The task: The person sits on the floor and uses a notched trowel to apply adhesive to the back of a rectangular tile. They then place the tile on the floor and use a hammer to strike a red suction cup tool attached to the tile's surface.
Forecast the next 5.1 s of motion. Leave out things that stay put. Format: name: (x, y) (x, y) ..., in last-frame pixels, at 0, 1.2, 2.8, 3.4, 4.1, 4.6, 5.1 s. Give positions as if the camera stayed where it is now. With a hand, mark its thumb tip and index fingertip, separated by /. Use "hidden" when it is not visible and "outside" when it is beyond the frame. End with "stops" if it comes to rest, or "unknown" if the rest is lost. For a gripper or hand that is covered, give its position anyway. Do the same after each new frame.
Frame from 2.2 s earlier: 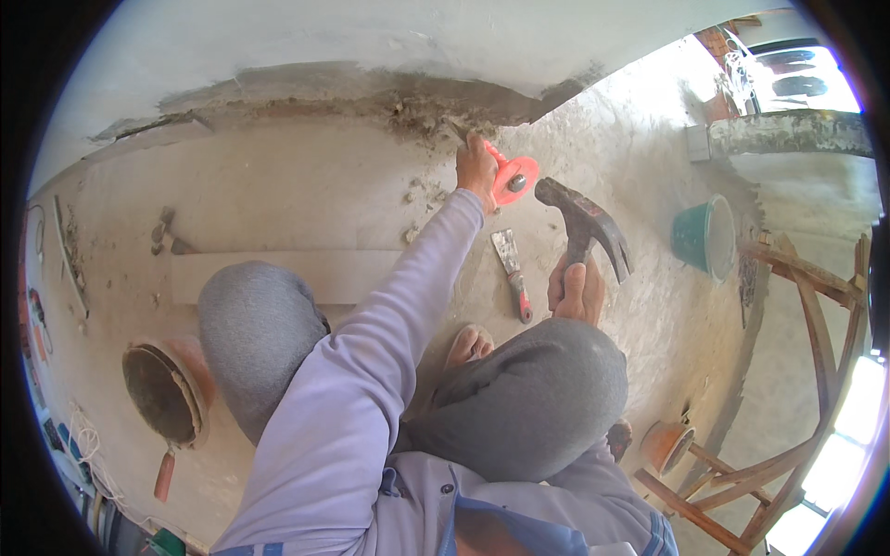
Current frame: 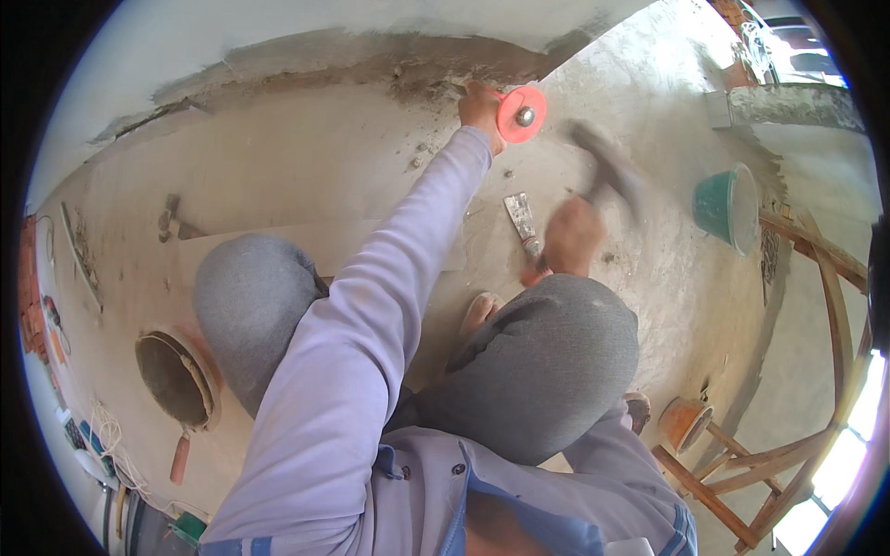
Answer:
chisel with red hand guard: (509, 110) (492, 97) (446, 80) (494, 119) (469, 115) (467, 104) (469, 102)
claw hammer with orange handle: (587, 202) (551, 180) (518, 172) (600, 216) (602, 198) (695, 207) (623, 239)
left hand: (468, 83)/(491, 93) (453, 65)/(473, 80) (421, 65)/(435, 73) (449, 90)/(480, 100) (432, 88)/(462, 94) (427, 81)/(460, 83) (428, 86)/(465, 82)
right hand: (578, 201)/(566, 210) (561, 190)/(543, 204) (522, 167)/(507, 188) (620, 215)/(581, 222) (578, 194)/(575, 177) (662, 222)/(646, 187) (574, 215)/(588, 202)

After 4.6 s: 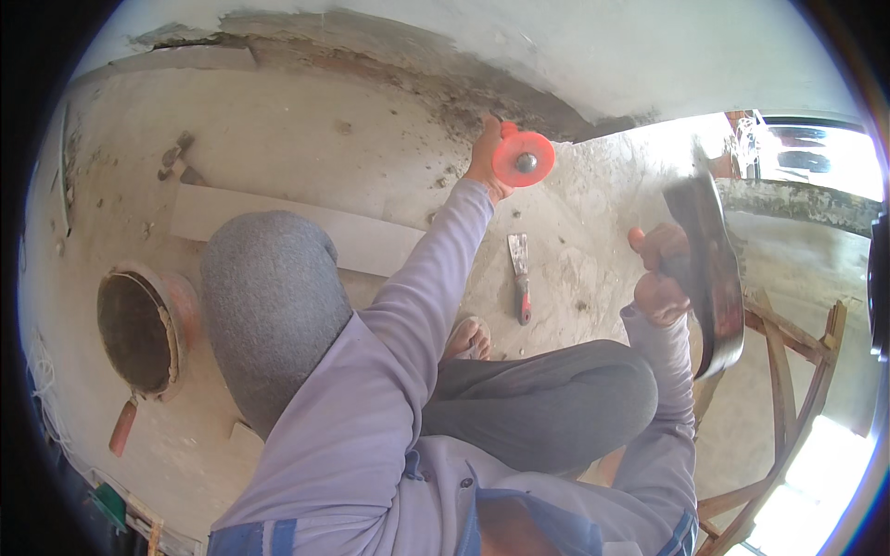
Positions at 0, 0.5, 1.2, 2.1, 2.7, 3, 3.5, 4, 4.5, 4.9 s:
chisel with red hand guard: (513, 145) (515, 144) (502, 172) (497, 158) (501, 149) (505, 145) (505, 152) (506, 144) (512, 171) (503, 163)
claw hammer with orange handle: (688, 267) (631, 283) (612, 268) (592, 257) (584, 249) (601, 273) (583, 233) (607, 265) (612, 257) (580, 262)
left hand: (486, 114)/(513, 125) (484, 118)/(517, 125) (472, 146)/(499, 152) (476, 125)/(502, 140) (477, 119)/(502, 133) (480, 112)/(503, 125) (483, 117)/(509, 131) (477, 114)/(507, 127) (484, 141)/(509, 154) (482, 133)/(506, 146)
right hand: (665, 273)/(653, 248) (595, 258)/(610, 250) (586, 255)/(595, 247) (581, 260)/(586, 248) (581, 252)/(586, 242) (581, 266)/(593, 242) (568, 232)/(583, 223) (581, 260)/(592, 245) (583, 264)/(596, 254) (577, 274)/(585, 260)

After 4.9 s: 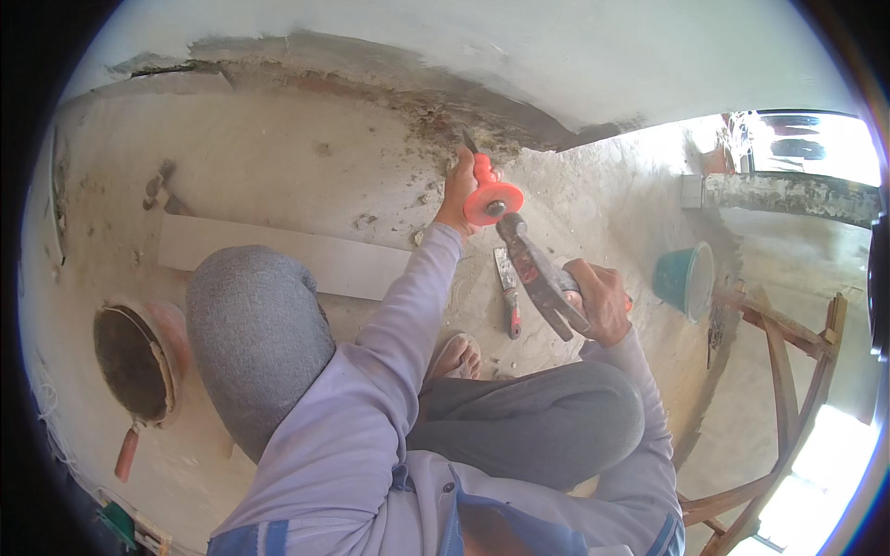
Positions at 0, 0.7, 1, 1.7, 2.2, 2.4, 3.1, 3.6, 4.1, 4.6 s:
chisel with red hand guard: (484, 177) (491, 164) (504, 162) (474, 165) (534, 193) (550, 202) (540, 201) (535, 190) (543, 177) (541, 178)
claw hammer with orange handle: (563, 282) (579, 258) (570, 247) (579, 259) (622, 302) (621, 301) (597, 303) (588, 296) (614, 292) (611, 277)
left hand: (459, 146)/(486, 158) (464, 134)/(491, 146) (471, 126)/(499, 138) (454, 135)/(468, 146) (512, 162)/(531, 179) (531, 171)/(548, 190) (550, 187)/(532, 188) (544, 176)/(524, 180) (545, 164)/(541, 170) (542, 166)/(543, 173)
right hand: (559, 297)/(570, 278) (563, 265)/(576, 259) (560, 259)/(567, 252) (577, 269)/(567, 276) (639, 312)/(601, 322) (638, 311)/(602, 320) (616, 297)/(599, 290) (609, 286)/(590, 282) (641, 286)/(628, 275) (633, 263)/(622, 257)

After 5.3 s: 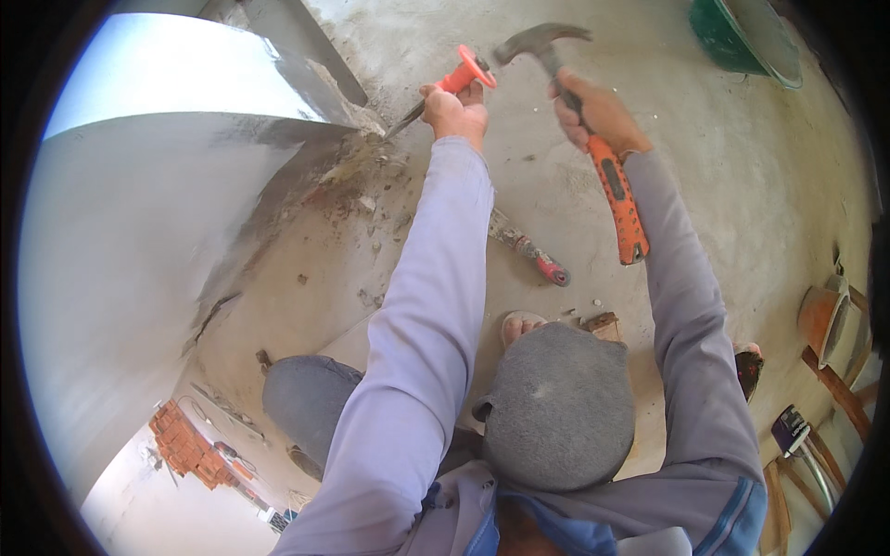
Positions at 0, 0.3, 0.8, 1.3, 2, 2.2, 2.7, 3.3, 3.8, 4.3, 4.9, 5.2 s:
chisel with red hand guard: (444, 86) (437, 96) (433, 161) (404, 158) (395, 145) (411, 179) (396, 179) (391, 163) (399, 148) stops
claw hammer with orange handle: (588, 128) (562, 149) (590, 196) (558, 253) (485, 205) (523, 248) (526, 262) (474, 226) (493, 206) (502, 208) (493, 205) (497, 202)
left hand: (420, 86)/(443, 78) (411, 96)/(436, 85) (403, 150)/(422, 153) (374, 152)/(391, 152) (370, 143)/(380, 141) (382, 171)/(403, 175) (362, 173)/(379, 174) (364, 163)/(376, 161) (368, 151)/(383, 151) stops
right hand: (566, 74)/(559, 96) (541, 107)/(541, 127) (606, 165)/(579, 183) (569, 264)/(541, 240) (471, 220)/(493, 213) (535, 256)/(510, 258) (521, 272)/(511, 271) (468, 246)/(473, 236) (493, 225)/(495, 220) (491, 208)/(490, 224) (491, 178)/(489, 211) (496, 175)/(495, 208)

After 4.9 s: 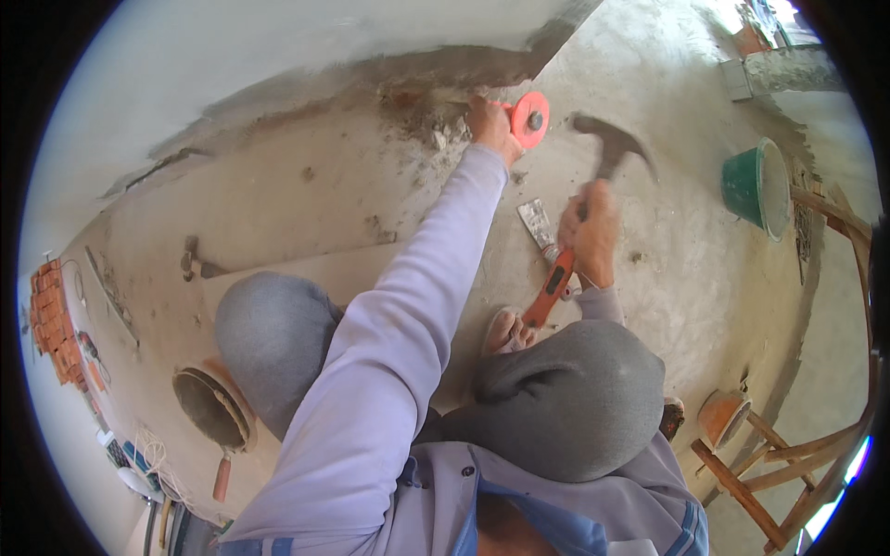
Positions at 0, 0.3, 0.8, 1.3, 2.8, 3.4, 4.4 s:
chisel with red hand guard: (509, 114) (507, 118) (508, 111) (487, 184) (542, 125) (555, 118) (511, 149)
claw hammer with orange handle: (588, 202) (589, 202) (573, 196) (630, 236) (639, 237) (648, 205) (675, 216)
left hand: (467, 95)/(491, 101) (470, 99)/(493, 104) (475, 92)/(497, 93) (467, 159)/(479, 169) (522, 103)/(542, 116) (537, 96)/(553, 109) (493, 124)/(509, 142)
right hand: (602, 183)/(579, 204) (604, 183)/(581, 206) (585, 171)/(566, 195) (640, 229)/(616, 243) (654, 236)/(622, 249) (668, 203)/(640, 212) (700, 210)/(665, 207)

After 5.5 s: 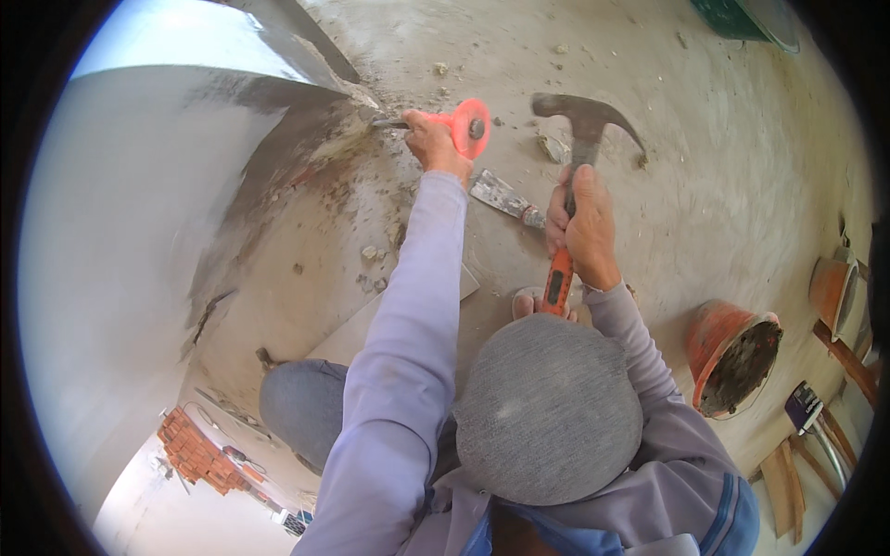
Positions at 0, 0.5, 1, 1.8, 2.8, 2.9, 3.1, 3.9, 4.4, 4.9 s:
chisel with red hand guard: (439, 125) (426, 131) (345, 328) (275, 396) (275, 378) (277, 380) (282, 373) (456, 139) (444, 105) (437, 92)
claw hammer with orange handle: (574, 188) (553, 188) (478, 184) (462, 155) (465, 120) (465, 107) (482, 137) (584, 183) (596, 164) (577, 134)
left hand: (406, 111)/(437, 113) (399, 117)/(431, 117) (364, 336)/(343, 331) (287, 401)/(275, 389) (284, 380)/(279, 372) (285, 383)/(280, 376) (292, 369)/(289, 371) (431, 126)/(449, 125) (424, 97)/(435, 98) (421, 86)/(433, 85)
right hand: (588, 167)/(563, 184) (553, 169)/(542, 199) (455, 198)/(458, 188) (440, 177)/(427, 168) (441, 127)/(435, 122) (444, 110)/(440, 104) (454, 142)/(452, 132) (588, 165)/(570, 169) (612, 129)/(584, 137) (589, 95)/(572, 112)

